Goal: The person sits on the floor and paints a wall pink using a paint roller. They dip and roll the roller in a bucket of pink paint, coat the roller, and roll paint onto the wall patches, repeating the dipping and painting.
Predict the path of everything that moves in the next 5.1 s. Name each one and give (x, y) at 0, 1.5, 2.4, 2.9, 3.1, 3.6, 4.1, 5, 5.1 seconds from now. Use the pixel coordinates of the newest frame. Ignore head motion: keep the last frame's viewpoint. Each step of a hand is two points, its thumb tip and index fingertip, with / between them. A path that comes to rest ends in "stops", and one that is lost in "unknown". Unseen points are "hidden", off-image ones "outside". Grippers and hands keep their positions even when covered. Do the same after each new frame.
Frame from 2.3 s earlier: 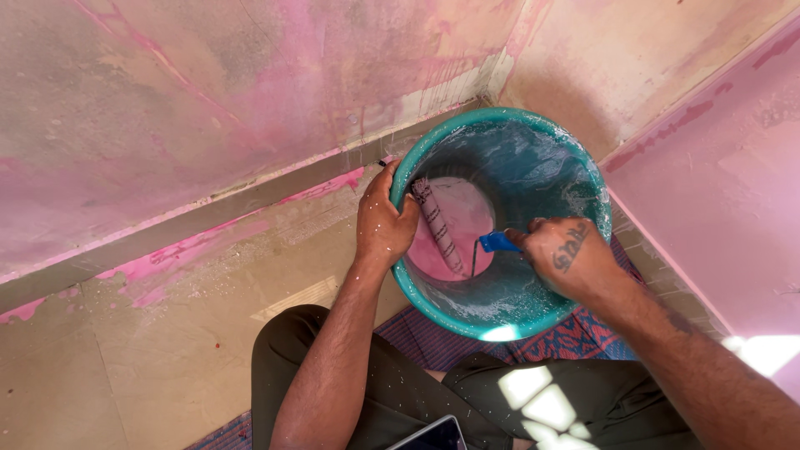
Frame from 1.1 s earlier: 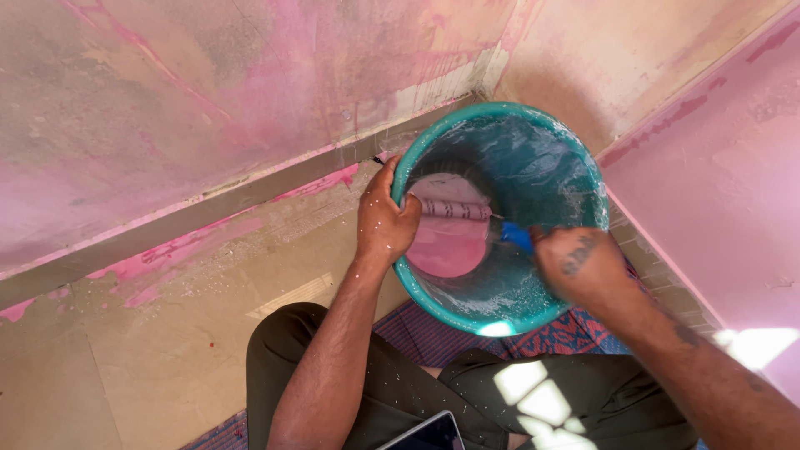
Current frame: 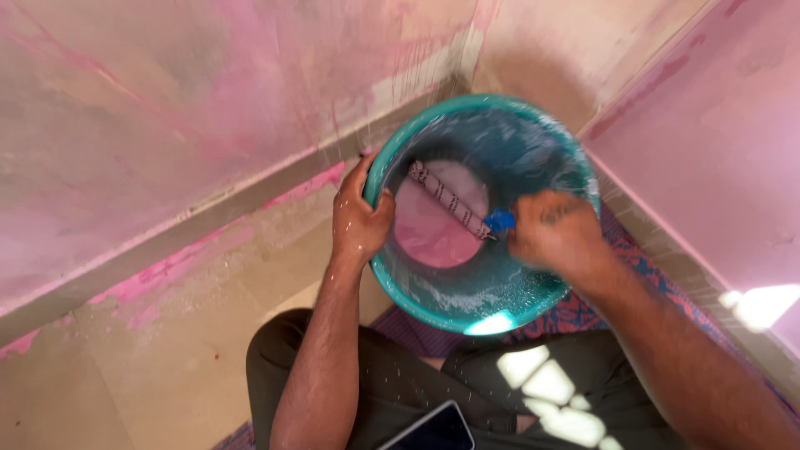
teal plastic bucket: (482, 214) (462, 189) (465, 189) (468, 191) (466, 190) (473, 196) (472, 194) (459, 188) (461, 189)
paint roller with blue handle: (471, 217) (443, 190) (440, 211) (440, 216) (444, 204) (442, 217) (440, 229) (453, 208) (457, 210)
left hand: (384, 194)/(376, 152) (361, 183)/(351, 149) (368, 184)/(359, 150) (370, 183)/(358, 147) (368, 182)/(358, 147) (376, 183)/(366, 147) (375, 183)/(361, 150) (360, 181)/(349, 149) (362, 182)/(352, 149)
right hand: (511, 230)/(523, 220) (500, 221)/(498, 214) (438, 176)/(432, 168) (439, 187)/(437, 175) (442, 175)/(445, 164) (420, 174)/(426, 165) (435, 190)/(429, 183) (502, 202)/(498, 186) (502, 205)/(502, 191)

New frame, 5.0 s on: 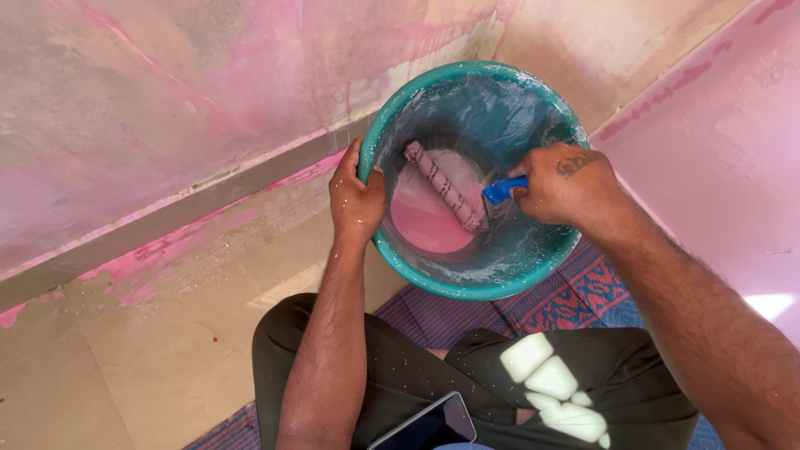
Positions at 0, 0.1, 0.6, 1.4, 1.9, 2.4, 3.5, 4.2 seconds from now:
teal plastic bucket: (475, 180) (477, 182) (484, 187) (484, 185) (483, 183) (489, 190) (484, 185) (497, 193)
paint roller with blue handle: (468, 200) (472, 203) (471, 204) (467, 216) (474, 204) (480, 180) (482, 189) (485, 214)
left hand: (375, 167)/(364, 133) (376, 168)/(368, 133) (386, 172)/(382, 133) (383, 168)/(378, 130) (382, 173)/(380, 133) (389, 173)/(386, 133) (384, 171)/(381, 131) (400, 173)/(398, 129)
right hand: (519, 198)/(515, 181) (518, 200)/(518, 186) (510, 184)/(530, 189) (533, 215)/(531, 196) (532, 230)/(539, 211) (545, 223)/(546, 196) (545, 229)/(542, 206) (554, 247)/(544, 216)

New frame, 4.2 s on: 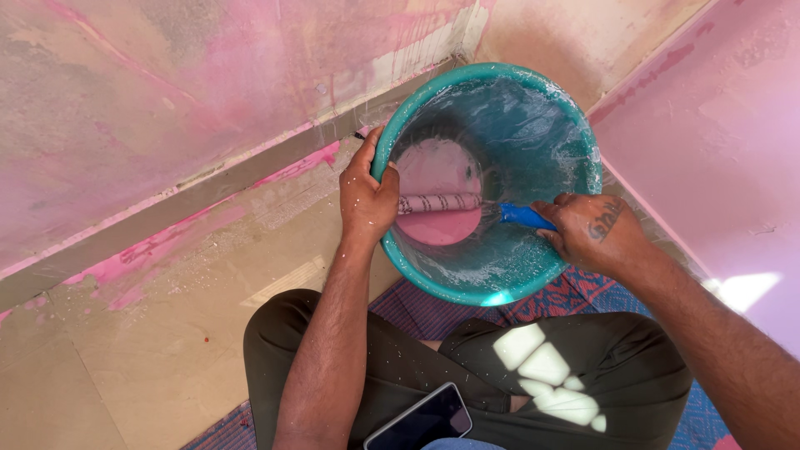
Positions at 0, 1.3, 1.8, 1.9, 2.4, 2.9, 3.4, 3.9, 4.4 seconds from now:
teal plastic bucket: (486, 184) (484, 182) (485, 181) (484, 180) (484, 181) (482, 181) (482, 181) (474, 173) (466, 164)
paint roller with blue handle: (475, 205) (472, 201) (427, 199) (424, 198) (428, 210) (444, 180) (449, 180) (478, 162) (422, 169)
left hand: (389, 167)/(385, 122) (384, 168)/(375, 127) (384, 166)/(374, 127) (384, 168)/(376, 129) (383, 171)/(375, 132) (381, 166)/(373, 125) (380, 169)/(373, 129) (373, 167)/(366, 125) (364, 166)/(353, 130)
right hand: (545, 236)/(535, 205) (499, 160)/(518, 129) (438, 202)/(435, 175) (438, 199)/(436, 172) (434, 213)/(432, 188) (443, 185)/(447, 166) (421, 178)/(416, 160) (408, 177)/(397, 157) (432, 196)/(407, 182)

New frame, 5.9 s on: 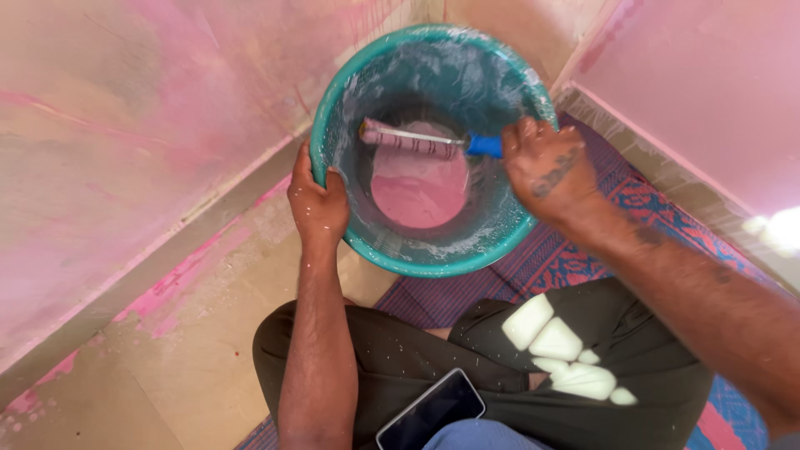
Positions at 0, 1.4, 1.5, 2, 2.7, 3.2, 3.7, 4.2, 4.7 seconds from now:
teal plastic bucket: (434, 150) (458, 165) (458, 166) (467, 170) (462, 170) (465, 180) (466, 182) (463, 187) (439, 188)
paint roller with blue handle: (440, 141) (451, 192) (450, 194) (455, 170) (451, 189) (458, 192) (452, 188) (452, 182) (441, 171)
left hand: (329, 173)/(317, 140) (385, 75)/(362, 88) (384, 81)/(361, 91) (396, 86)/(375, 95) (390, 85)/(369, 94) (405, 90)/(382, 92) (420, 89)/(399, 89) (392, 108)/(368, 113) (355, 123)/(341, 119)
right hand: (516, 154)/(519, 139) (503, 223)/(511, 213) (503, 223)/(513, 212) (510, 202)/(521, 187) (539, 184)/(525, 169) (533, 134)/(514, 129) (520, 138)/(506, 127) (525, 169)/(527, 155) (489, 190)/(488, 169)

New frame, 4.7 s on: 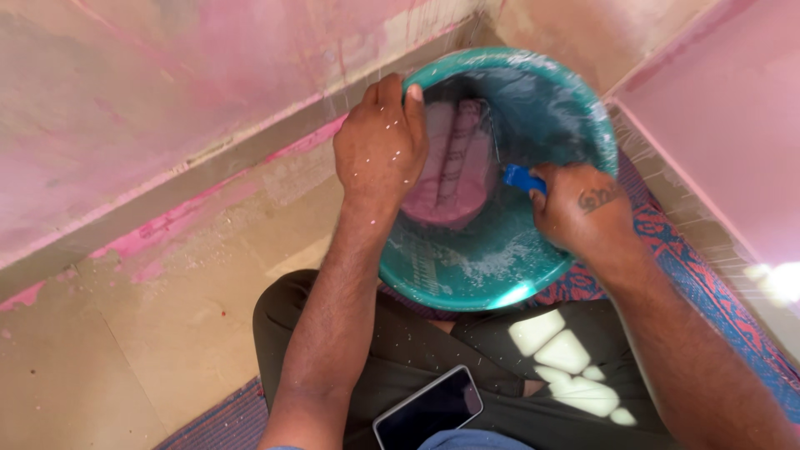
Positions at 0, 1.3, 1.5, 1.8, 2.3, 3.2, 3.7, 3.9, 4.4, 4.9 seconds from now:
teal plastic bucket: (490, 179) (481, 176) (481, 178) (482, 178) (493, 188) (486, 185) (473, 173) (472, 173) (470, 173) (459, 169)
paint roller with blue handle: (485, 162) (447, 210) (453, 219) (465, 200) (467, 200) (467, 206) (453, 193) (456, 187) (475, 190) (459, 178)
left hand: (417, 92)/(400, 84) (385, 94)/(369, 84) (388, 99)/(373, 90) (387, 98)/(372, 87) (416, 115)/(418, 98) (411, 109)/(405, 90) (395, 111)/(391, 93) (392, 110)/(389, 91) (386, 109)/(383, 98) (372, 107)/(372, 98)
right hand: (533, 191)/(534, 170) (505, 271)/(503, 248) (512, 286)/(512, 245) (518, 320)/(523, 285) (492, 335)/(481, 268) (529, 340)/(523, 271) (506, 309)/(494, 246) (493, 291)/(491, 237) (583, 266)/(561, 206) (548, 240)/(526, 191)

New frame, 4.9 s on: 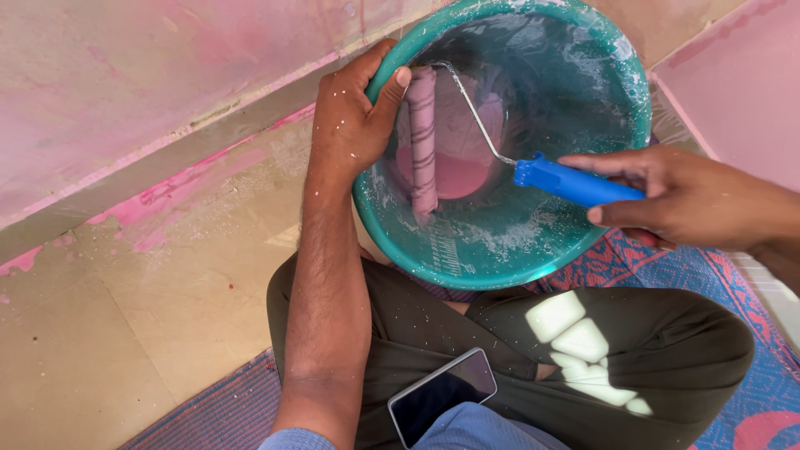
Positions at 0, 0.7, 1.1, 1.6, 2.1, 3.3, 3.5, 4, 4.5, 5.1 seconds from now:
paint roller with blue handle: (492, 151) (492, 156) (501, 176) (478, 152) (490, 177) (492, 181) (499, 190) (523, 196) (551, 185) (532, 186)
left hand: (410, 67)/(407, 57) (421, 71)/(416, 50) (414, 69)/(408, 48) (406, 68)/(401, 43) (405, 67)/(403, 44) (412, 68)/(406, 40) (412, 70)/(404, 42) (411, 70)/(405, 42) (416, 72)/(412, 57) (429, 77)/(423, 55)
right hand: (588, 223)/(564, 169) (577, 230)/(556, 170) (621, 260)/(568, 188) (546, 218)/(526, 164) (576, 251)/(545, 184) (600, 257)/(566, 192) (620, 258)/(577, 186) (607, 217)/(575, 166) (634, 117)/(645, 113) (526, 184)/(547, 213)

